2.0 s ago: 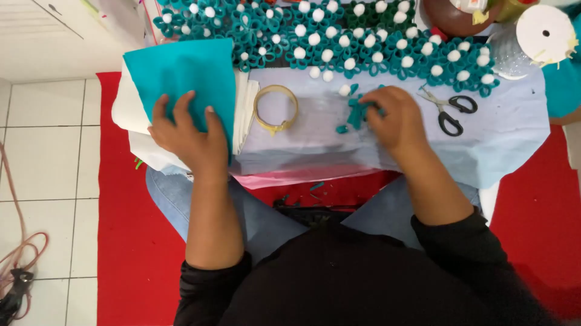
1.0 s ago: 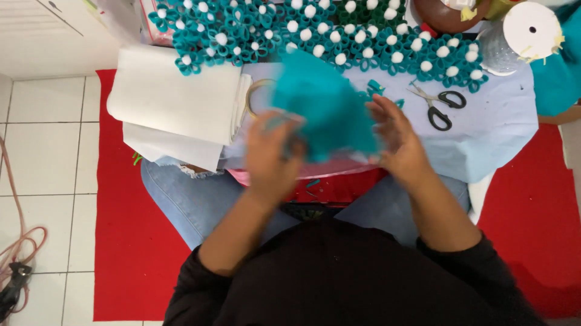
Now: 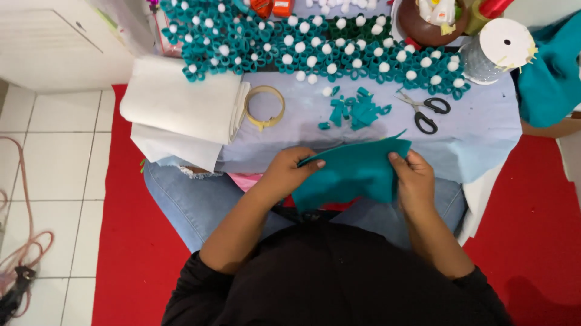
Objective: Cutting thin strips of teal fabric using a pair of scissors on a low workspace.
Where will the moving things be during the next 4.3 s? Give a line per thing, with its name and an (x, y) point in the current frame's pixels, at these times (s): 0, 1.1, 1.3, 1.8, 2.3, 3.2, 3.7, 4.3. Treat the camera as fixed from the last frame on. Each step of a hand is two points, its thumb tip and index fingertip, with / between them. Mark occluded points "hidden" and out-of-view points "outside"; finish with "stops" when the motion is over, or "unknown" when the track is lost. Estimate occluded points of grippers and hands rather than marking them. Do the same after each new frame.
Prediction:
teal fabric sheet: (352, 174) (340, 137) (350, 126) (330, 124) (329, 130) (342, 134) (348, 143) (347, 137)
left hand: (321, 163)/(320, 167) (299, 117)/(328, 122) (309, 121)/(332, 102) (308, 126)/(309, 116) (309, 129)/(304, 107) (314, 129)/(317, 110) (333, 147)/(332, 127) (320, 140)/(331, 122)
right hand: (392, 154)/(391, 153) (372, 114)/(370, 113) (378, 112)/(374, 116) (354, 130)/(360, 109) (356, 136)/(361, 123) (380, 124)/(372, 124) (378, 124)/(381, 122) (381, 129)/(384, 129)

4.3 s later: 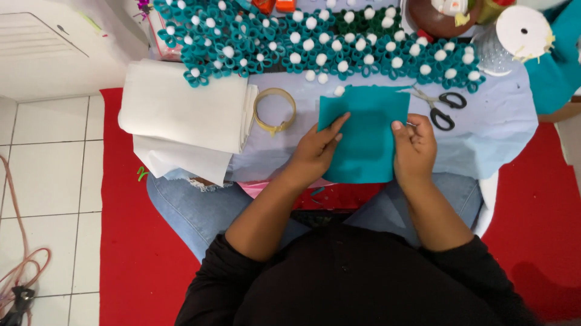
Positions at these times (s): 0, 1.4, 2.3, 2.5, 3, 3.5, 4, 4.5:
teal fabric sheet: (363, 133) (277, 66) (301, 95) (300, 95) (304, 95) (311, 93) (320, 101) (322, 103)
black-handled scissors: (438, 105) (438, 105) (438, 105) (438, 105) (438, 105) (423, 111) (425, 118) (405, 118)
left hand: (335, 138)/(347, 118) (281, 92)/(269, 60) (291, 114)/(282, 86) (291, 115)/(281, 86) (293, 114)/(287, 87) (306, 116)/(306, 89) (323, 129)/(318, 86) (322, 133)/(320, 89)
right hand: (398, 122)/(401, 121) (423, 130)/(440, 105) (385, 89)/(383, 77) (377, 99)/(376, 82) (345, 120)/(345, 112) (430, 111)/(431, 94) (427, 134)/(431, 109) (408, 123)/(410, 107)

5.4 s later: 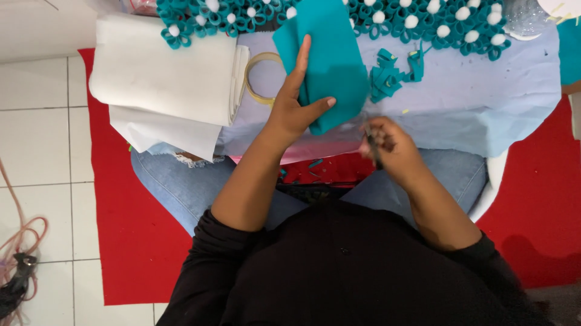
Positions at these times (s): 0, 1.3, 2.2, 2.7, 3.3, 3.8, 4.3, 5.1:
teal fabric sheet: (325, 63) (335, 65) (335, 74) (334, 77) (337, 78) stops
black-handled scissors: (371, 143) (432, 94) (392, 57) (383, 70) (374, 65) (414, 91) (375, 99) (437, 72)
left hand: (332, 105)/(311, 40) (310, 84)/(313, 57) (324, 98)/(324, 55) (322, 91)/(330, 54) (336, 100)/(336, 82) stops
right hand: (361, 150)/(363, 129) (408, 97)/(420, 82) (389, 77)/(396, 48) (367, 80)/(388, 59) (364, 84)/(387, 52) (393, 101)/(416, 73) (361, 110)/(376, 82) (439, 78)/(448, 41)

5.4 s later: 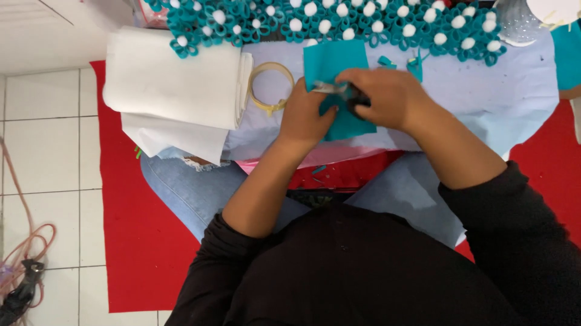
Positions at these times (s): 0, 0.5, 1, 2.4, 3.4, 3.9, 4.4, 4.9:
teal fabric sheet: (339, 87) (341, 89) (346, 90) (342, 88) (326, 76) (330, 79) stops
black-handled scissors: (345, 92) (381, 102) (399, 107) (360, 109) (377, 157) (367, 150) stops
left hand: (333, 111)/(336, 88) (336, 109)/(341, 92) (340, 114)/(346, 95) (339, 114)/(342, 93) (329, 103)/(316, 70) (334, 105)/(321, 74) stops
right hand: (360, 104)/(341, 80) (364, 118)/(382, 79) (377, 111)/(402, 90) (371, 124)/(368, 92) (366, 176)/(371, 150) (360, 162)/(359, 143) stops

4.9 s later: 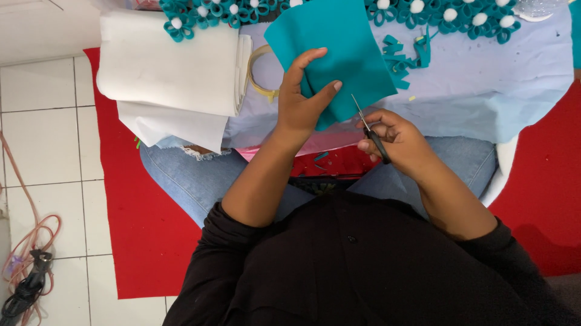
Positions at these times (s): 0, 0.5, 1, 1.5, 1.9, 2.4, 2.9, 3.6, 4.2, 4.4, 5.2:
teal fabric sheet: (331, 59) (332, 59) (334, 60) (337, 59) (338, 59) (339, 57) (339, 61) (343, 60) (344, 64) (338, 67) (334, 71)
black-handled scissors: (369, 132) (368, 132) (367, 129) (370, 127) (369, 126) (369, 126) (372, 124) (368, 127) (375, 130) (385, 134) (376, 132)
left hand: (337, 87)/(323, 54) (337, 86)/(323, 53) (339, 89)/(326, 54) (342, 99)/(313, 35) (342, 99)/(309, 34) (344, 100)/(311, 35) (334, 85)/(325, 45) (350, 94)/(330, 45) (345, 99)/(336, 47) (336, 91)/(340, 48) (343, 91)/(344, 63)
right hand: (362, 146)/(361, 127) (361, 147)/(360, 126) (361, 143)/(362, 121) (361, 139)/(366, 119) (361, 141)/(367, 122) (360, 139)/(366, 121) (365, 138)/(368, 119) (359, 138)/(365, 121) (367, 145)/(367, 121) (381, 147)/(381, 117) (369, 144)/(375, 121)

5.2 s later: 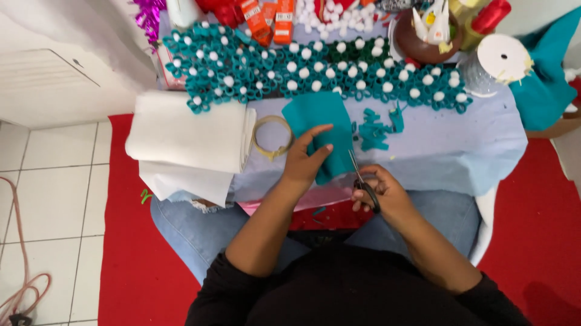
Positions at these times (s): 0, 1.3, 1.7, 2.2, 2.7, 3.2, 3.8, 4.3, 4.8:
teal fabric sheet: (322, 133) (334, 150) (340, 148) (323, 132) (327, 133) (339, 136) (340, 139) stops
black-handled scissors: (361, 183) (350, 202) (351, 203) (357, 214) (366, 197) (361, 188) stops
left hand: (330, 149)/(330, 127) (337, 169)/(340, 150) (335, 169)/(348, 153) (320, 152)/(326, 132) (332, 168)/(321, 129) (346, 176)/(337, 135) (337, 166)/(328, 133) (338, 164)/(341, 141) (342, 170)/(341, 140)
right hand: (357, 193)/(360, 173) (345, 215)/(348, 194) (342, 214)/(347, 190) (348, 226)/(347, 199) (359, 208)/(356, 192) (352, 198)/(353, 181) (351, 200)/(364, 186) (354, 202)/(363, 191) (356, 200)/(365, 186)

